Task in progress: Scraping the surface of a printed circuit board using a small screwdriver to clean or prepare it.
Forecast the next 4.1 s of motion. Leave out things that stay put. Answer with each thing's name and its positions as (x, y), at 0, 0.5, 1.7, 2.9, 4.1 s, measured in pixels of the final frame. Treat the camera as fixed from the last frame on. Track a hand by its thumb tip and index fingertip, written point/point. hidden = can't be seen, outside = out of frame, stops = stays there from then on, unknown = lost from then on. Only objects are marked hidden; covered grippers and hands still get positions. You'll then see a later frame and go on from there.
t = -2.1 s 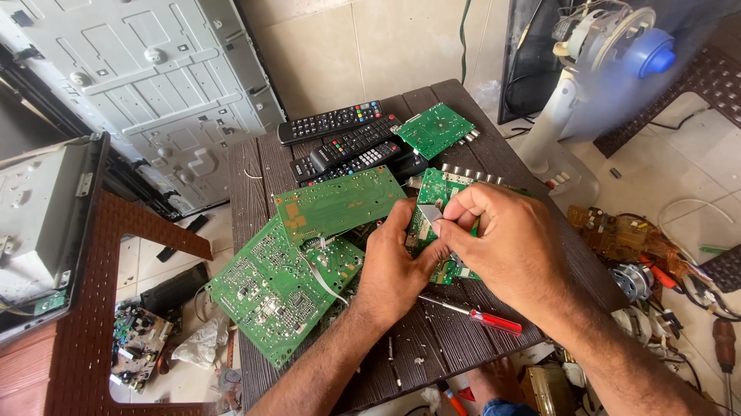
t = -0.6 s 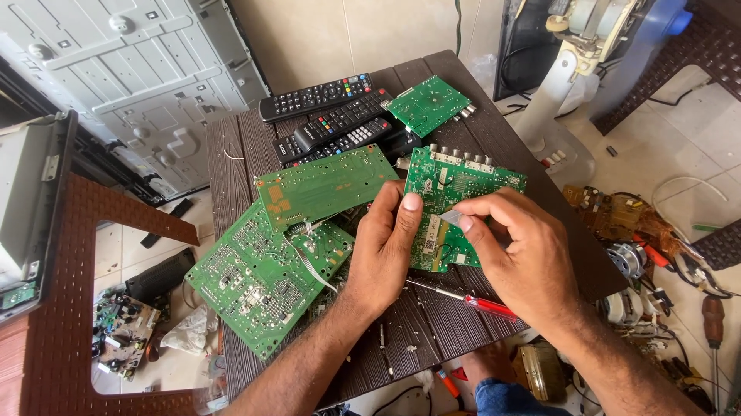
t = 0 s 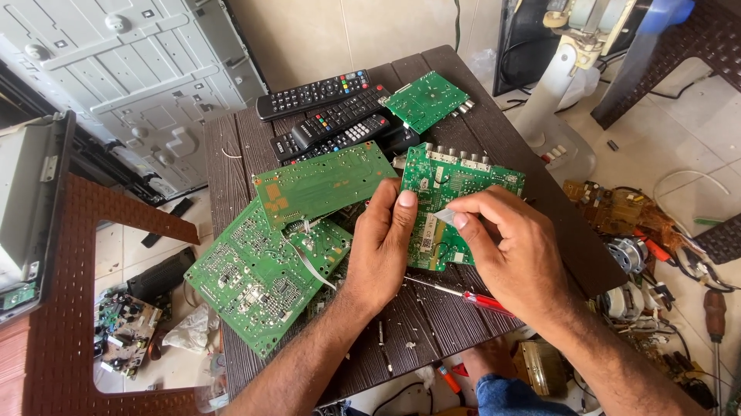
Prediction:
left hand: (409, 195)/(407, 217) (413, 196)/(419, 210) (414, 197)/(417, 209) (414, 198)/(413, 212) (405, 195)/(419, 193)
right hand: (459, 214)/(452, 211) (465, 211)/(459, 211) (452, 211)/(463, 212) (440, 208)/(465, 213) (455, 209)/(464, 211)

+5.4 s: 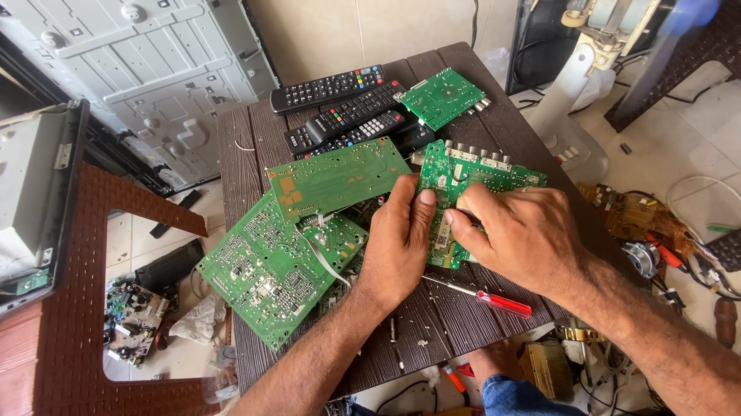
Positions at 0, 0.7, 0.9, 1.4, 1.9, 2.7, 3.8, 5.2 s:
thin flat metal scraper blade: hidden (472, 241) (477, 258) (496, 250) (497, 230) (471, 232) (462, 207) (466, 218)
left hand: (426, 195)/(434, 192) (425, 190)/(426, 205) (426, 189)/(427, 201) (429, 190)/(432, 204) (438, 193)/(435, 202) (466, 210)/(445, 197) (427, 186)/(411, 165) (427, 194)/(423, 183)
right hand: (453, 210)/(472, 213) (485, 242)/(489, 235) (494, 253)/(497, 256) (510, 252)/(508, 251) (507, 237)/(506, 229) (478, 236)/(489, 255) (471, 212)/(466, 214) (478, 217)/(475, 221)

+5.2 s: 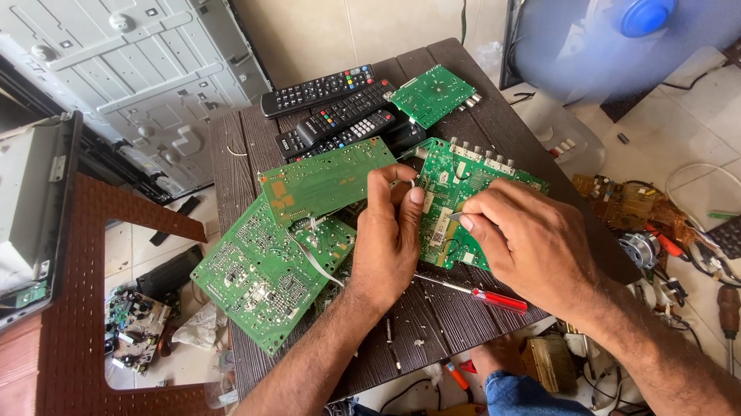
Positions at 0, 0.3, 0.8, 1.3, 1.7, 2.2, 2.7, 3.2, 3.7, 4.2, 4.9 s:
thin flat metal scraper blade: (457, 216) (456, 224) (449, 226) (446, 228) (447, 228) (441, 231) (446, 227) (444, 226) (438, 229) (454, 228) (462, 261)
right hand: (469, 214)/(466, 218) (468, 222)/(468, 223) (460, 221)/(467, 219) (453, 219)/(459, 225) (454, 220)/(462, 223) (443, 224)/(454, 227) (447, 221)/(458, 223) (450, 217)/(458, 220) (442, 219)/(449, 220) (432, 233)/(456, 224) (425, 270)/(457, 266)

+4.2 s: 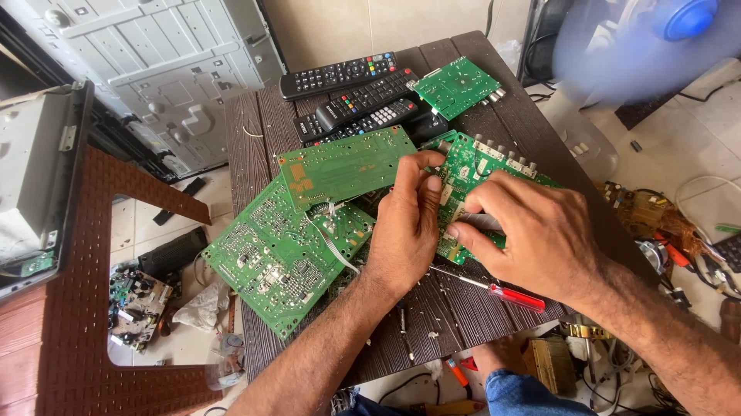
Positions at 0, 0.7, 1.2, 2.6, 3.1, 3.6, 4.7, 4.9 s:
thin flat metal scraper blade: (477, 221) (486, 253) (483, 222) (482, 222) (485, 222) (484, 221) (477, 226) (477, 226)
right hand: (453, 224)/(480, 216) (446, 260)/(482, 258) (483, 221)/(481, 217) (469, 222)/(477, 222) (471, 224)/(477, 218) (469, 220)/(478, 219) (458, 223)/(469, 218) (455, 224)/(467, 218)

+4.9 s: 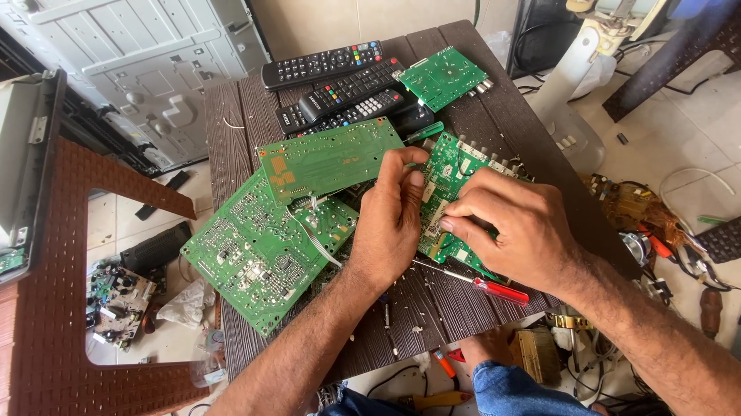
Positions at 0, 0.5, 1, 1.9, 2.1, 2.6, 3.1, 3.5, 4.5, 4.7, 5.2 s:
thin flat metal scraper blade: (461, 220) (463, 217) (463, 219) (465, 239) (478, 213) (467, 210) (455, 215) (459, 214) (468, 230) (468, 231) (472, 256)
right hand: (439, 218)/(451, 212) (439, 223)/(455, 213) (444, 224)/(471, 220) (439, 242)/(466, 244) (456, 227)/(472, 214) (470, 212)/(465, 204) (455, 210)/(456, 205) (447, 217)/(457, 211) (439, 220)/(466, 233) (438, 223)/(465, 233) (439, 273)/(460, 262)

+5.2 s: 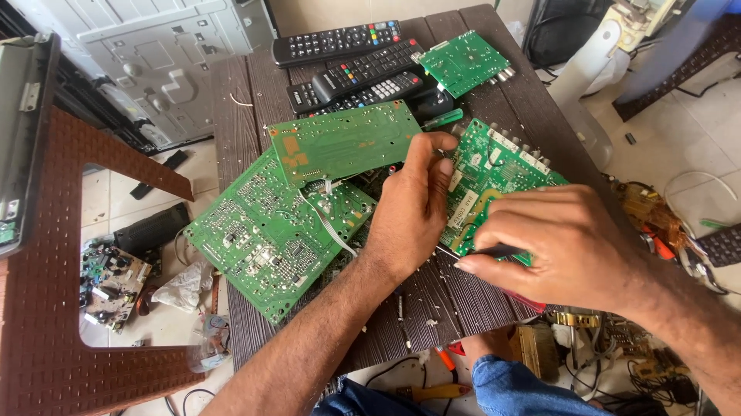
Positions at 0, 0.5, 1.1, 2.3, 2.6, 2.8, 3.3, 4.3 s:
thin flat metal scraper blade: (496, 251) (535, 245) (522, 235) (498, 207) (485, 210) (485, 209) (484, 208) (472, 209)
right hand: (460, 266)/(483, 256) (510, 266)/(515, 251) (519, 239)/(510, 226) (494, 204)/(483, 201) (492, 204)/(481, 199) (493, 203)/(480, 197) (493, 204)/(482, 191) (479, 205)/(462, 192)

